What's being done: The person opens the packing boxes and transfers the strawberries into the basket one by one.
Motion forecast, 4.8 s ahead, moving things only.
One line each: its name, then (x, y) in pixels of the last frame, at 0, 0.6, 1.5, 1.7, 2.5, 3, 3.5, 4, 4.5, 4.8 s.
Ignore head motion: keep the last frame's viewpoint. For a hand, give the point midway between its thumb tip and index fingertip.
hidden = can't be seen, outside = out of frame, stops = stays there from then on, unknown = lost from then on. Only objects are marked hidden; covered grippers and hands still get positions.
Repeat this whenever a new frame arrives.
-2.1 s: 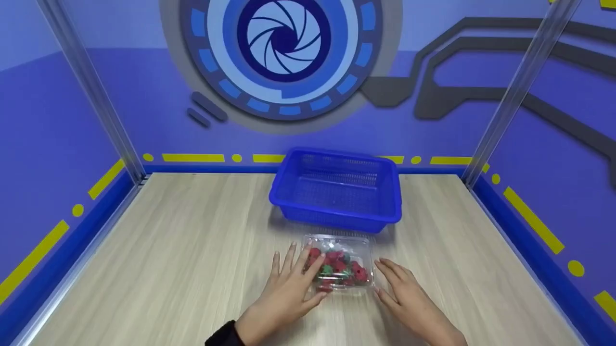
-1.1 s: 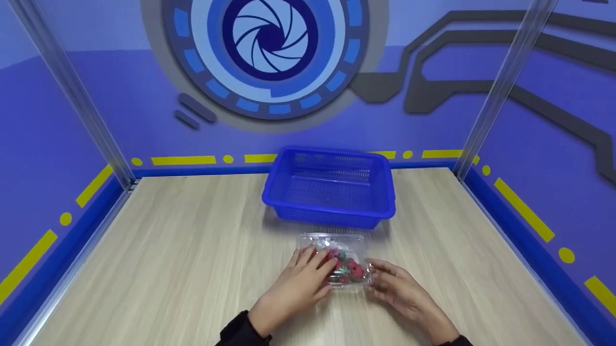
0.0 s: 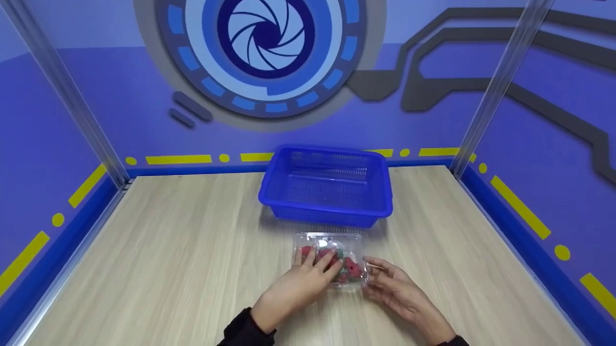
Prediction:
clear plastic clamshell box: (330, 259) (330, 261) (330, 259) (330, 260) (330, 263) (329, 267) (322, 272) (317, 274) (318, 270) (316, 267)
left hand: (337, 274) (333, 273) (335, 268) (335, 268) (330, 256) (330, 251) (310, 232) (287, 230) (270, 245) (263, 263)
right hand: (370, 270) (371, 270) (370, 270) (370, 271) (365, 273) (367, 273) (365, 276) (375, 266) (374, 246) (371, 244)

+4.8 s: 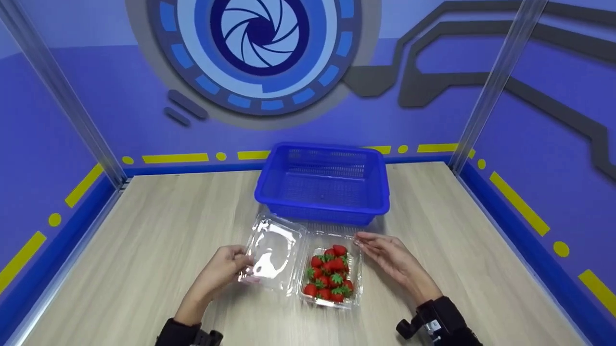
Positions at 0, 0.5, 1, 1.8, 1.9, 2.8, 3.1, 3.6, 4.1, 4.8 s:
left hand: (258, 261) (259, 274) (252, 232) (267, 201) stops
right hand: (367, 241) (367, 240) (366, 243) (362, 245) (362, 245) (340, 266) (342, 269) (342, 269) (340, 267) (340, 262)

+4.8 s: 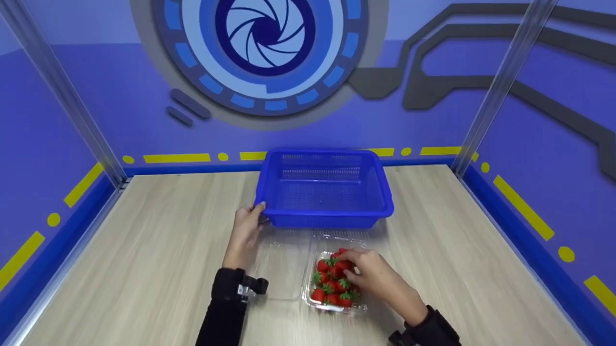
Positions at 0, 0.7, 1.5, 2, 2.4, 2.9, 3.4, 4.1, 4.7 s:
red strawberry: (344, 265) (350, 197) (359, 185) (358, 184) (359, 196) hidden hidden hidden hidden
right hand: (344, 266) (352, 205) (363, 194) (362, 193) (361, 191) (357, 193) (339, 277) (345, 289) (347, 291)

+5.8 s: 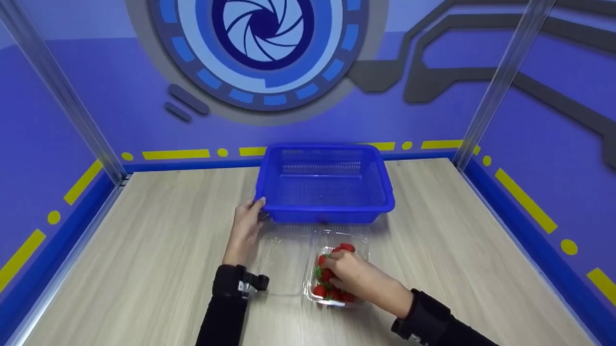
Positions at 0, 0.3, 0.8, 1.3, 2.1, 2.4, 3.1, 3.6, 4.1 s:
red strawberry: (330, 272) (330, 272) (334, 257) (352, 199) (370, 182) (366, 182) (367, 180) hidden hidden
right hand: (332, 277) (332, 277) (337, 263) (356, 206) (372, 189) (369, 188) (368, 186) (372, 186) (365, 199)

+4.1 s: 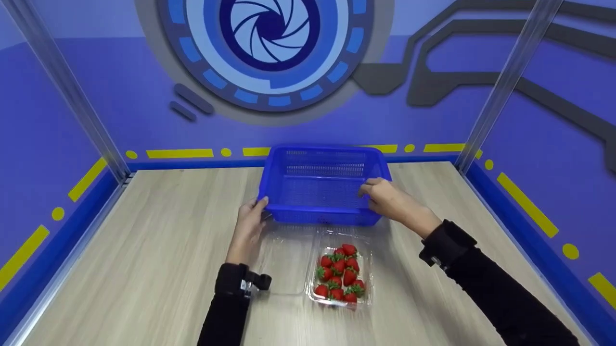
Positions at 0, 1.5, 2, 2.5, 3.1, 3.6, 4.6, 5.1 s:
red strawberry: (348, 276) (345, 274) (346, 274) (345, 273) (346, 260) (351, 248) (363, 186) (364, 189)
right hand: (369, 201) (351, 282) (351, 281) (352, 281) (350, 266) (353, 254) (363, 194) (365, 197)

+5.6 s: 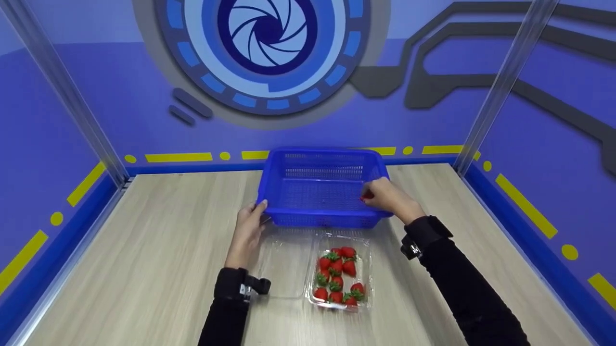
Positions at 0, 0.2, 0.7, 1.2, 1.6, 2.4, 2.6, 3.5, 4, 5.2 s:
red strawberry: (367, 195) (366, 196) (324, 193) stops
red strawberry: (336, 283) (336, 283) (336, 283) (336, 283) (336, 283) (334, 282) (333, 281) (333, 282) (335, 269) (350, 225)
right hand: (368, 202) (367, 202) (368, 200) (343, 239) (340, 285) (341, 289) (340, 288) (344, 285) (344, 269) (351, 230)

